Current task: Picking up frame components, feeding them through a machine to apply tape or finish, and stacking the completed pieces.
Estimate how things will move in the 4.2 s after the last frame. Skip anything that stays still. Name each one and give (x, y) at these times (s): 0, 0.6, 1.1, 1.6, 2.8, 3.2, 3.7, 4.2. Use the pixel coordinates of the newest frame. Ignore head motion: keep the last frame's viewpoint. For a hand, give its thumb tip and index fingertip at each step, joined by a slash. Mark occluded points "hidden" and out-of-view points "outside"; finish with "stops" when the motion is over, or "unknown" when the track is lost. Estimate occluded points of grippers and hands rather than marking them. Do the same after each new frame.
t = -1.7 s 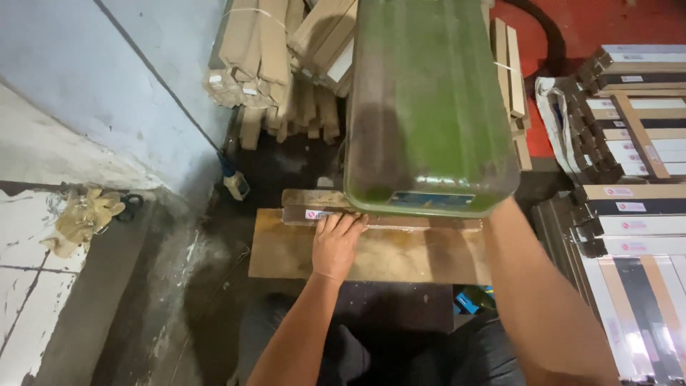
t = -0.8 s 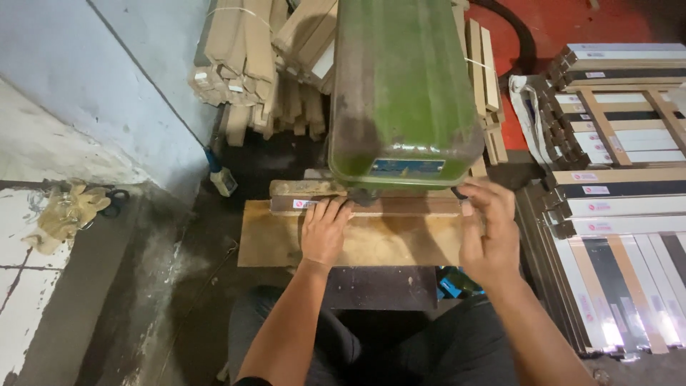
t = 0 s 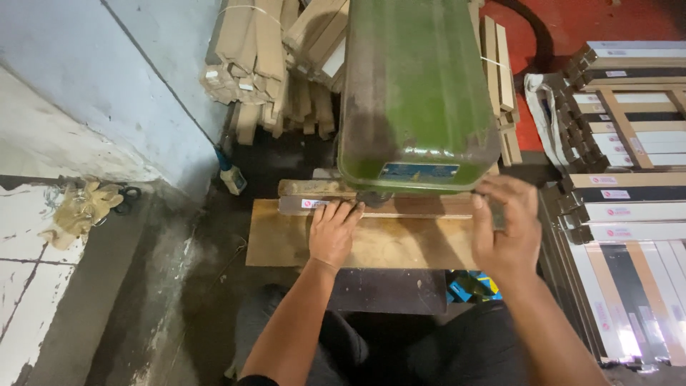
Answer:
brown wooden frame strip with sticker: (375, 207) (377, 206) (377, 205) (377, 206) (416, 208) stops
drill press feed handle with black knobs: (478, 190) (478, 168) (458, 192) (447, 206) (447, 206) (447, 206) (469, 201) (448, 210)
left hand: (354, 217)/(361, 206) (347, 220)/(363, 204) (356, 219)/(360, 207) (291, 208)/(271, 209) (325, 211)/(321, 208) (362, 218)/(361, 202) (358, 226)/(361, 204) (356, 224)/(360, 203)
right hand: (479, 196)/(478, 188) (491, 102)/(490, 106) (460, 180)/(453, 180) (474, 213)/(473, 214) (513, 215)/(515, 216) (457, 207)/(454, 215) (431, 124)/(422, 129) (495, 119)/(487, 102)

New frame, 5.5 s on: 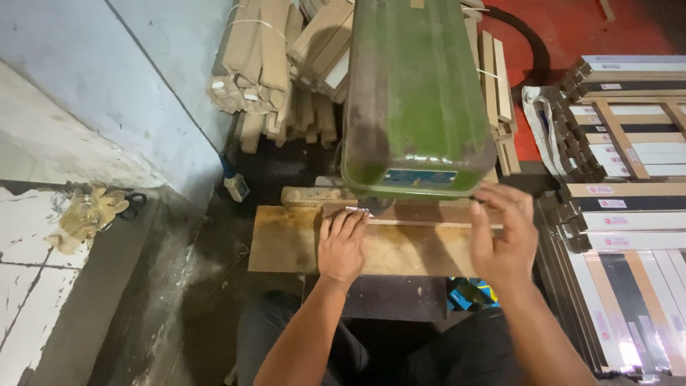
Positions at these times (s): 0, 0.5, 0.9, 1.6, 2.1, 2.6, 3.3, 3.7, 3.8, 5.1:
brown wooden frame strip with sticker: (418, 214) (418, 214) (419, 216) (424, 216) (459, 219) (459, 218) (456, 217) (453, 218) (451, 216) (458, 225)
drill press feed handle with black knobs: (476, 197) (476, 179) (464, 195) (447, 216) (447, 216) (447, 216) (462, 214) (463, 215) (457, 214) (474, 198)
left hand: (362, 233)/(367, 215) (359, 231)/(368, 217) (362, 228)/(367, 218) (329, 215)/(334, 218) (360, 219)/(369, 219) (361, 215)/(364, 220) stops
right hand: (477, 204)/(477, 196) (487, 125)/(490, 121) (456, 189)/(453, 185) (522, 224)/(513, 228) (554, 229)/(550, 228) (539, 221)/(553, 211) (435, 163)/(430, 168) (482, 121)/(467, 104) (486, 127)/(471, 102) (476, 212)/(474, 197)

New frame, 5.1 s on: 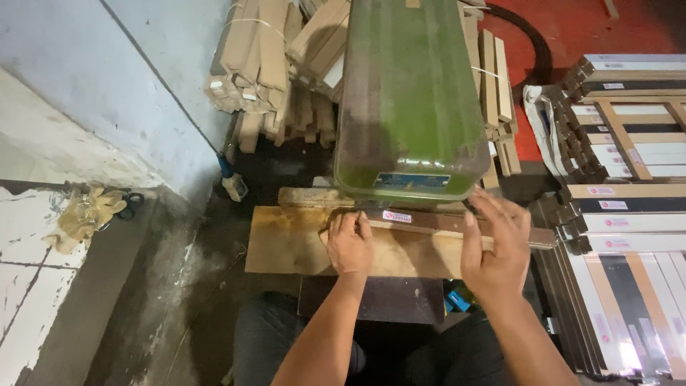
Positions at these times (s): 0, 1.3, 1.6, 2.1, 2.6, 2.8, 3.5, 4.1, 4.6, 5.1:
brown wooden frame strip with sticker: (456, 226) (453, 225) (459, 228) (426, 228) (331, 219) (328, 216) (335, 215) (327, 211) stops
drill press feed handle with black knobs: (469, 200) (460, 206) (448, 218) (448, 218) (448, 218) (448, 218) (448, 218) (448, 219) (448, 220) (467, 203)
left hand: (362, 214)/(360, 221) (363, 217)/(360, 223) (361, 218)/(362, 225) (329, 225)/(330, 225) (230, 223)/(231, 223) (231, 219)/(232, 219) (335, 226)/(328, 214) (357, 234)/(358, 213) (358, 239)/(360, 216) (360, 240)/(361, 217)
right hand: (472, 214)/(470, 200) (461, 211)/(458, 220) (530, 227)/(528, 219) (529, 243)/(526, 245) (424, 227)/(424, 225) (424, 227)/(423, 227) (451, 219)/(445, 232) (446, 169)/(436, 181) (485, 137)/(474, 109) (472, 224)/(467, 201)

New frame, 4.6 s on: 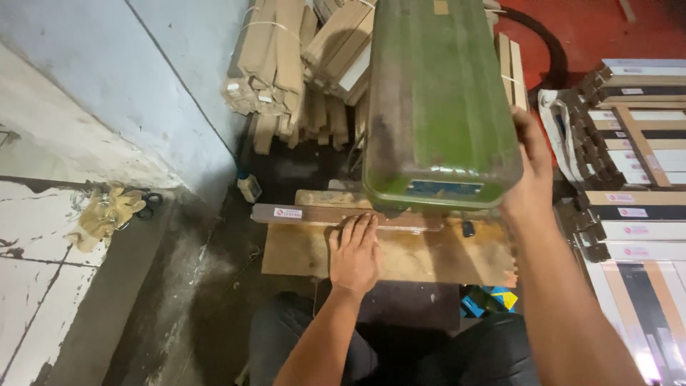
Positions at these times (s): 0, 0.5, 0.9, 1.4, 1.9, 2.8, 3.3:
brown wooden frame strip with sticker: (345, 217) (342, 218) (343, 218) (343, 219) (345, 219) (346, 217) (308, 219)
drill press feed handle with black knobs: (467, 226) (488, 210) (489, 210) (503, 198) (470, 228) (468, 223) (468, 223)
left hand: (373, 243)/(374, 220) (375, 244)/(376, 221) (374, 244)/(377, 221) (376, 243)/(377, 221) (373, 245)/(377, 221) (276, 215)/(251, 205) (231, 216)/(213, 215)
right hand: (507, 144)/(497, 116) (493, 231)/(488, 208) (496, 232)/(489, 209) (501, 202)/(502, 190) (499, 128)/(502, 124) (441, 237)/(439, 236) (402, 230)/(402, 230)

